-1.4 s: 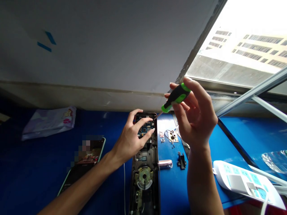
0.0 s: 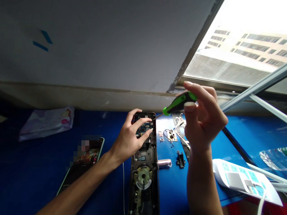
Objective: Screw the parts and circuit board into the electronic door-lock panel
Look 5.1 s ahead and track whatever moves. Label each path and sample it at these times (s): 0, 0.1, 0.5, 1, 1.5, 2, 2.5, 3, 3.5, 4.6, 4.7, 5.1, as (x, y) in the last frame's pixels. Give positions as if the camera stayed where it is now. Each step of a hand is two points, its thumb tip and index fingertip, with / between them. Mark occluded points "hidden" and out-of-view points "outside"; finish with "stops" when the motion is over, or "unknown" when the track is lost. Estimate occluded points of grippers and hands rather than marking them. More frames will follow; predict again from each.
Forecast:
green and black screwdriver: (177, 105) (176, 102) (175, 102) (175, 105) (176, 107) (176, 103) (174, 104) (168, 104) (171, 103) (192, 113) (188, 118) (176, 123)
left hand: (149, 128)/(150, 121) (148, 128)/(151, 121) (149, 129)/(151, 121) (149, 128)/(151, 121) (149, 128)/(150, 121) (148, 128)/(150, 122) (148, 128)/(151, 122) (149, 126)/(151, 121) (146, 123)/(148, 121) (151, 128)/(154, 121) (154, 133)/(158, 129) (160, 142)/(163, 141)
right hand: (183, 106)/(188, 86) (187, 104)/(190, 79) (184, 105)/(187, 78) (174, 106)/(184, 87) (174, 106)/(183, 91) (179, 103)/(186, 79) (173, 108)/(177, 79) (167, 110)/(161, 82) (167, 108)/(169, 81) (182, 120)/(198, 98) (179, 127)/(186, 106) (172, 128)/(172, 117)

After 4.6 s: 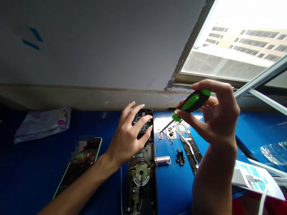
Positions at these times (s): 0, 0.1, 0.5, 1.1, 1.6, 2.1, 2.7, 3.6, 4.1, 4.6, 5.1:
green and black screwdriver: (188, 106) (185, 113) (174, 119) (169, 116) (173, 115) (186, 105) (184, 103) (167, 117) (174, 115) (191, 104) (191, 103)
left hand: (148, 126)/(151, 118) (151, 130)/(156, 126) (158, 139)/(161, 138) (158, 141)/(160, 139) (159, 142)/(161, 139) (157, 147)/(158, 135) (152, 138)/(154, 137) (156, 142)/(159, 138) (158, 146)/(159, 138) (159, 145)/(159, 140) (156, 139)/(155, 137)
right hand: (178, 115)/(193, 89) (176, 123)/(182, 100) (170, 124)/(170, 113) (165, 121)/(165, 111) (169, 120)/(168, 108) (175, 108)/(191, 86) (171, 109)/(190, 86) (163, 122)/(164, 111) (167, 119)/(168, 107) (180, 100)/(193, 84) (180, 100)/(197, 83)

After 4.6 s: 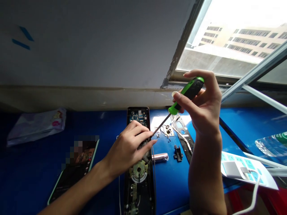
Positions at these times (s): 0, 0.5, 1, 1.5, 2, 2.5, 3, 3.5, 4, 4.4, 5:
green and black screwdriver: (183, 99) (183, 98) (185, 96) (189, 94) (181, 95) (183, 96) (177, 95) (169, 88) (164, 87) (163, 86) (134, 97)
left hand: (155, 141)/(155, 136) (152, 135)/(151, 134) (147, 131)/(147, 129) (145, 129)/(147, 119) (145, 130)/(149, 125) (146, 131)/(150, 125) (143, 129)/(147, 124) (142, 128)/(147, 120) (142, 127)/(146, 118) (135, 132)/(133, 118) (128, 138)/(128, 123)
right hand: (173, 95)/(185, 80) (172, 95)/(188, 78) (174, 95)/(194, 76) (179, 92)/(199, 74) (169, 97)/(188, 75) (171, 96)/(191, 73) (162, 112)/(188, 59) (159, 104)/(188, 59) (155, 109)/(183, 50) (153, 105)/(182, 50) (134, 113)/(140, 72)

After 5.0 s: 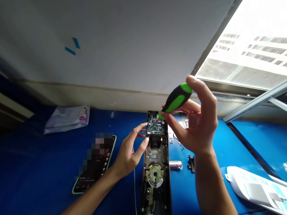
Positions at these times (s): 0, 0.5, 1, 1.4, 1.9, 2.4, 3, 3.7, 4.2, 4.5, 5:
green and black screwdriver: (173, 103) (163, 105) (170, 110) (169, 113) (175, 114) (180, 121) (166, 115) (172, 120) (171, 115) (172, 116) (168, 116)
right hand: (165, 117)/(192, 82) (159, 119)/(175, 86) (168, 113)/(180, 92) (168, 117)/(173, 98) (168, 117)/(173, 106) (169, 121)/(172, 117) (167, 125)/(174, 95) (170, 120)/(178, 102) (180, 115)/(178, 92) (181, 115)/(178, 95) (176, 116)/(168, 96)

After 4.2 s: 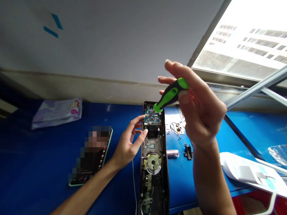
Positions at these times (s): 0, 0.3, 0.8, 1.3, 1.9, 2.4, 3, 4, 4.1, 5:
green and black screwdriver: (169, 97) (170, 99) (166, 99) (167, 102) (162, 103) (160, 106) (204, 97) (176, 156) (176, 159) (173, 170)
left hand: (146, 131)/(145, 117) (146, 131)/(145, 117) (146, 131)/(145, 117) (146, 131)/(145, 118) (147, 131)/(145, 117) (147, 131)/(146, 116) (147, 131)/(146, 116) (169, 144)/(170, 128) (169, 144)/(171, 128) (168, 146)/(173, 130)
right hand: (178, 99)/(177, 67) (179, 98)/(177, 72) (174, 100)/(166, 73) (160, 109)/(167, 79) (155, 116)/(157, 81) (156, 116)/(159, 83) (184, 102)/(219, 79) (170, 149)/(179, 154) (169, 151)/(175, 151) (175, 133)/(178, 136)

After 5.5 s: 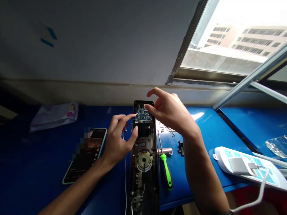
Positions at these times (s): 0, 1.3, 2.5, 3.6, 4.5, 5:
left hand: (136, 126)/(136, 115) (132, 127)/(135, 119) (136, 133)/(137, 125) (136, 132)/(138, 126) (139, 128)/(134, 114) (140, 128)/(139, 118)
right hand: (148, 107)/(146, 99) (142, 115)/(136, 118) (140, 115)/(137, 120) (141, 117)/(137, 120) (141, 114)/(137, 117) (141, 115)/(138, 118)

